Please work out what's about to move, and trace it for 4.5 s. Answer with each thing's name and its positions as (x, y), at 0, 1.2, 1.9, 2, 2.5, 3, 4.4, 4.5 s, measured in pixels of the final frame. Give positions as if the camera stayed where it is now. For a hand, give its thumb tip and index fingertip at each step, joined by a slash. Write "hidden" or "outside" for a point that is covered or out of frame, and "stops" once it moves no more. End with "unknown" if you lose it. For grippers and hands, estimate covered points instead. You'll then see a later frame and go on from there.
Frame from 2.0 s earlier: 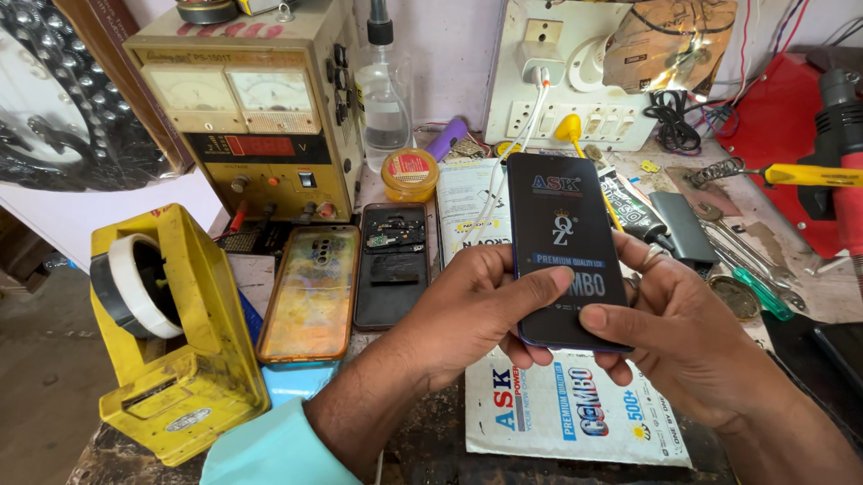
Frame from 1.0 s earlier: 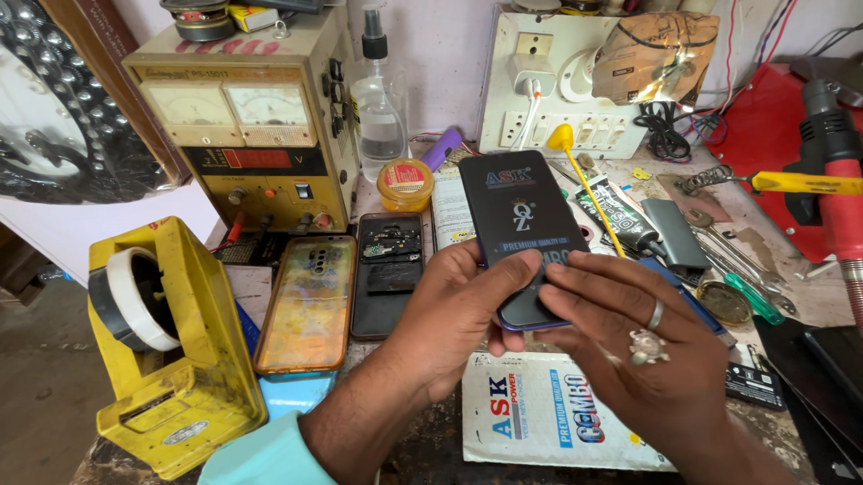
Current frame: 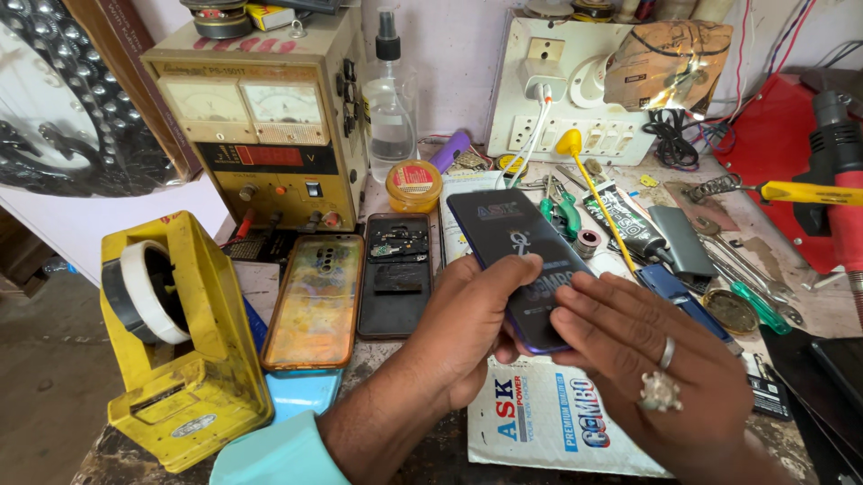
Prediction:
blue smartphone with printed screen film: (526, 264) (471, 247) (477, 258) (485, 266) (526, 290) (534, 312) (562, 347) (563, 346)
left hand: (528, 262)/(536, 288) (493, 260)/(487, 231) (519, 270)/(508, 245) (527, 272)/(518, 255) (568, 305)/(570, 285) (574, 329)/(573, 304) (568, 290)/(583, 275) (564, 291)/(581, 280)
right hand: (548, 353)/(561, 311) (584, 315)/(567, 288) (575, 311)/(550, 295) (568, 313)/(546, 297) (586, 302)/(571, 291) (631, 279)/(602, 271) (631, 298)/(617, 270) (636, 295)/(619, 267)

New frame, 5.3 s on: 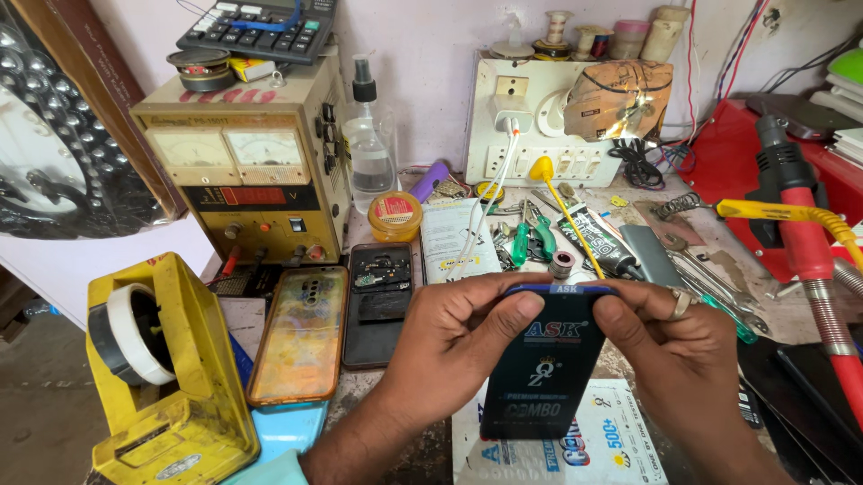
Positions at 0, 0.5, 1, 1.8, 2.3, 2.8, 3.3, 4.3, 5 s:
blue smartphone with printed screen film: (543, 366) (544, 370) (542, 371) (536, 366) (533, 364) (533, 357) (537, 357) (540, 357) (540, 338)
left hand: (533, 303)/(549, 287) (548, 312)/(552, 301) (544, 311)/(549, 299) (523, 327)/(541, 281) (520, 351)/(534, 327) (513, 363)/(535, 339) (510, 374)/(535, 331) (511, 380)/(535, 319) (514, 356)/(505, 289)
right hand: (605, 313)/(592, 288) (586, 313)/(580, 294) (590, 309)/(571, 294) (589, 323)/(572, 284) (579, 341)/(565, 297) (565, 374)/(551, 330) (565, 389)/(554, 334) (569, 382)/(555, 352) (571, 380)/(567, 328)

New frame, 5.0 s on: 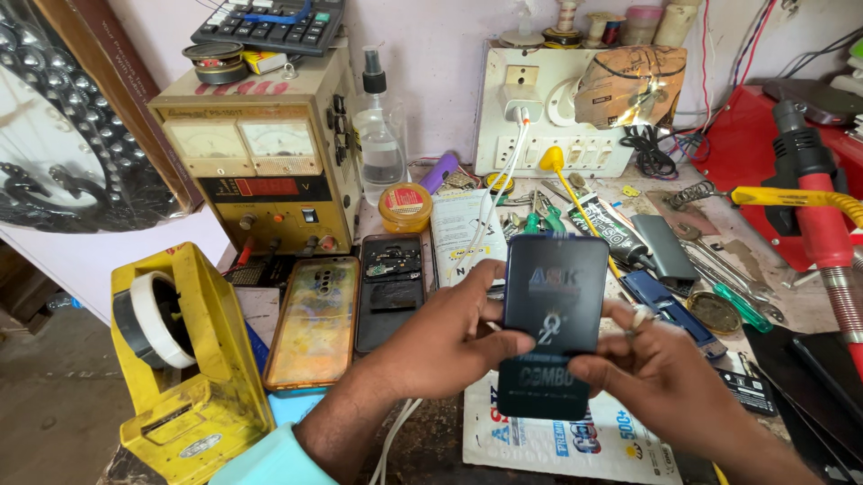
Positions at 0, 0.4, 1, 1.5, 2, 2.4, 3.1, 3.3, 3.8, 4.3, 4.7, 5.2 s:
blue smartphone with printed screen film: (550, 329) (570, 291) (575, 286) (565, 262) (560, 269) (568, 264) (590, 260) (601, 262) (564, 266) (555, 285) (561, 299) (532, 276)
left hand: (524, 345)/(515, 280) (541, 351)/(554, 329) (545, 357)/(554, 283) (540, 346)/(539, 270) (552, 368)/(553, 284) (550, 369)/(564, 266) (543, 340)/(561, 275) (550, 339)/(563, 270) (545, 321)/(548, 295) (532, 320)/(542, 299) (549, 328)/(557, 317) (528, 301)/(537, 282)
right hand: (581, 370)/(578, 319) (602, 348)/(587, 311) (600, 357)/(596, 311) (592, 357)/(595, 278) (579, 366)/(588, 290) (570, 368)/(587, 286) (575, 371)/(582, 308) (592, 362)/(587, 324) (587, 338)/(566, 306) (592, 324)/(565, 327) (595, 315)/(576, 300) (577, 335)/(550, 326)

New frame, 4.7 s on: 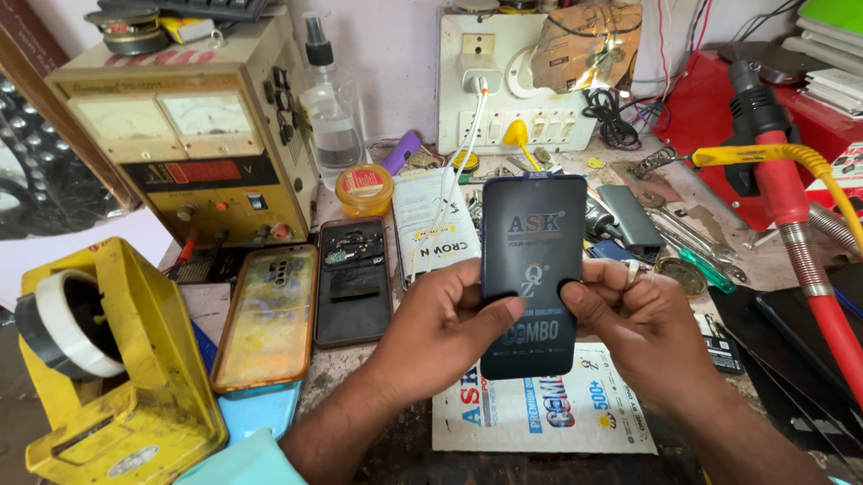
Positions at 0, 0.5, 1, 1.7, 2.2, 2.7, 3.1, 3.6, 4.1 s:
blue smartphone with printed screen film: (531, 278) (501, 256) (494, 250) (504, 240) (470, 216) (478, 231) (499, 243) (510, 274) (521, 289)
left hand: (521, 307)/(529, 296) (498, 281)/(506, 261) (501, 272)/(502, 247) (519, 283)/(509, 245) (483, 261)/(477, 229) (491, 272)/(487, 236) (506, 292)/(506, 248) (513, 292)/(522, 269) (522, 308)/(535, 285)
right hand: (566, 292)/(547, 277) (549, 313)/(522, 306) (543, 327)/(522, 281) (520, 354)/(528, 289) (547, 301)/(526, 281) (554, 287)/(529, 286) (559, 278)/(535, 269) (555, 277)/(541, 264) (579, 271)/(566, 257)

